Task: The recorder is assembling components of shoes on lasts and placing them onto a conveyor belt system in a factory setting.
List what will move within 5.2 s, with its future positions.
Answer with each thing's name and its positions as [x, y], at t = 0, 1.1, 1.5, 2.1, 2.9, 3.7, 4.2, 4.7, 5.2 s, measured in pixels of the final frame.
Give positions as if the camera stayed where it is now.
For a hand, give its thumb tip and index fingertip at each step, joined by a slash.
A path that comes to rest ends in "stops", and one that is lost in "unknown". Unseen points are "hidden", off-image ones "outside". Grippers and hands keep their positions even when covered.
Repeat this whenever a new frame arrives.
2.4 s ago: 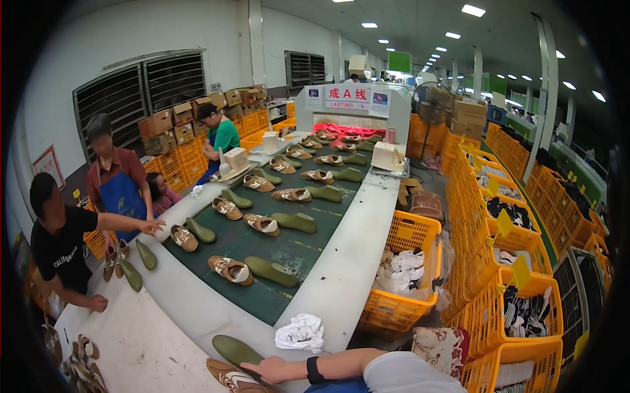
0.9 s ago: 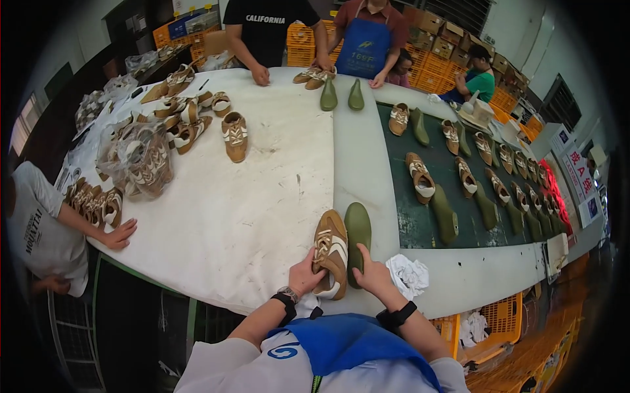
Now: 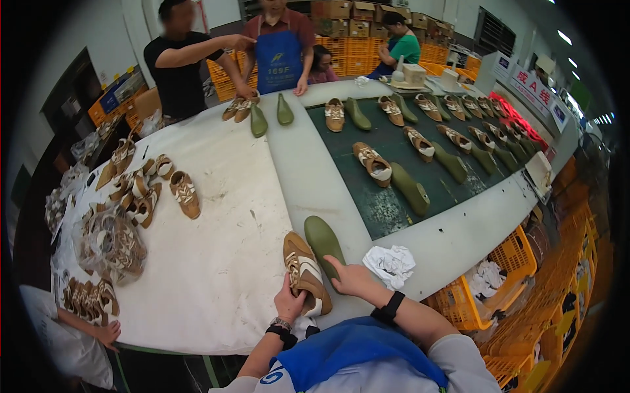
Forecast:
green plastic shoe last: [325, 250] [331, 246] [330, 246] [328, 246] [325, 247] [324, 252] [359, 216] [364, 195] [370, 191]
right hand: [334, 280]/[329, 255] [330, 281]/[323, 257] [332, 281]/[325, 257] [336, 282]/[329, 258] [334, 281]/[328, 257] [337, 282]/[331, 257] [370, 220]/[370, 201] [371, 218]/[371, 194] [367, 216]/[359, 201]

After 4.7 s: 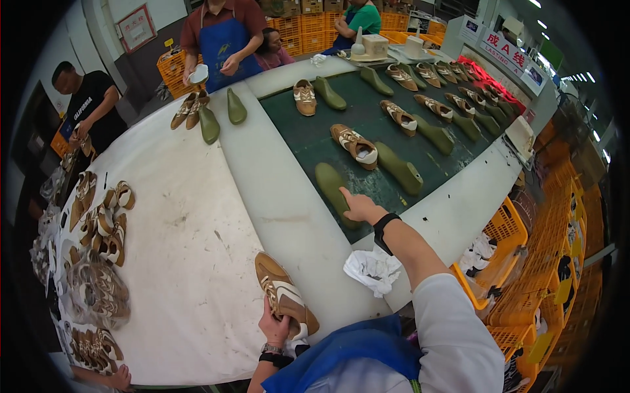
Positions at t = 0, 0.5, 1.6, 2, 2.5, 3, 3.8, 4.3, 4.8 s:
green plastic shoe last: [337, 195] [340, 192] [358, 200] stops
brown sneaker upper with white stripes: [285, 295] [286, 288] [264, 304] [245, 298] [230, 294] [254, 300] [281, 293] [277, 295] [279, 304]
right hand: [348, 215]/[344, 188] [342, 216]/[332, 200] [301, 349]/[298, 334] [291, 350]/[289, 334] [276, 331]/[271, 320] [282, 298]/[263, 310] [287, 304]/[275, 293] [282, 302]/[275, 295] [289, 302]/[280, 301]

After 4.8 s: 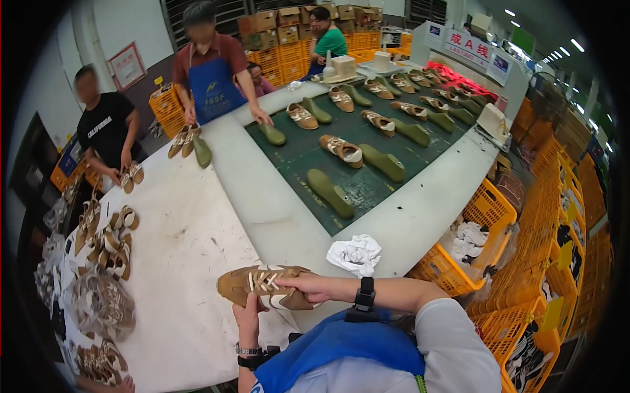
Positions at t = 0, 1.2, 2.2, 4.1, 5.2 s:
green plastic shoe last: [330, 193] [330, 193] [340, 185] [354, 179] [354, 179]
brown sneaker upper with white stripes: [268, 287] [298, 215] [307, 163] stops
left hand: [251, 291]/[256, 288] [252, 296]/[257, 297] [274, 313]/[267, 310] [277, 303]/[266, 294] [296, 278]/[308, 268]
right hand: [275, 282]/[268, 284] [319, 229]/[327, 215] [336, 199]/[331, 188] [423, 316]/[419, 312] [349, 279]/[336, 273]

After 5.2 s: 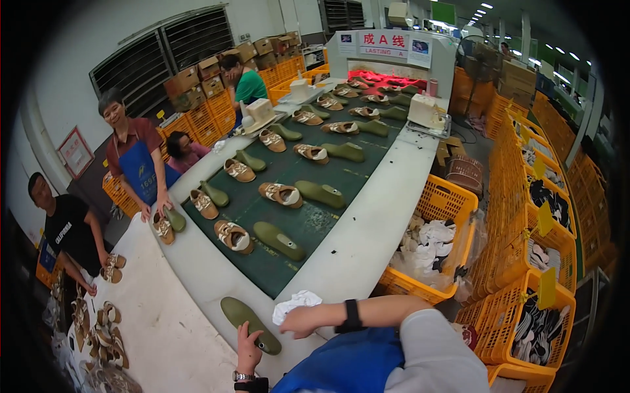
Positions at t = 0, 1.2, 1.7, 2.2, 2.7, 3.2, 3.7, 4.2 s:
brown sneaker upper with white stripes: hidden hidden [148, 319] [148, 319] [151, 317] [182, 340] [222, 357] [221, 357]
left hand: [254, 345]/[261, 334] [334, 262]/[335, 241] [296, 325]/[280, 308] [281, 343]/[267, 325] [161, 326]/[149, 318] [196, 347]/[186, 349] [233, 369]/[216, 363] [222, 374]/[216, 367]
right hand: [296, 339]/[284, 335] [284, 359]/[253, 353] [294, 351]/[262, 343] [288, 352]/[255, 341] [282, 348]/[266, 327] [277, 347]/[261, 328] [274, 346]/[254, 328] [272, 346]/[253, 327]

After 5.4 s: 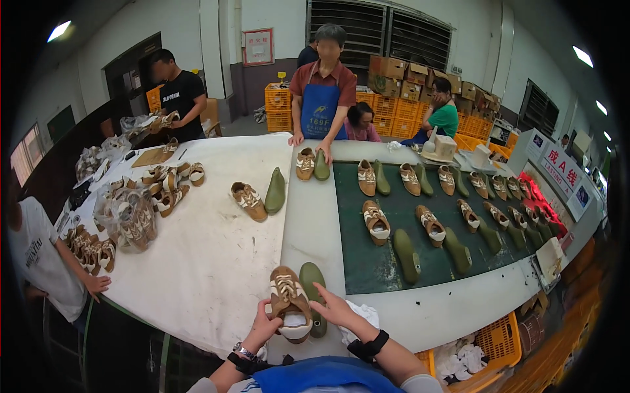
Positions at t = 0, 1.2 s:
brown sneaker upper with white stripes: [289, 303] [270, 353]
left hand: [282, 319]/[273, 304] [239, 314]/[254, 309]
right hand: [310, 309]/[314, 286] [305, 327]/[284, 316]

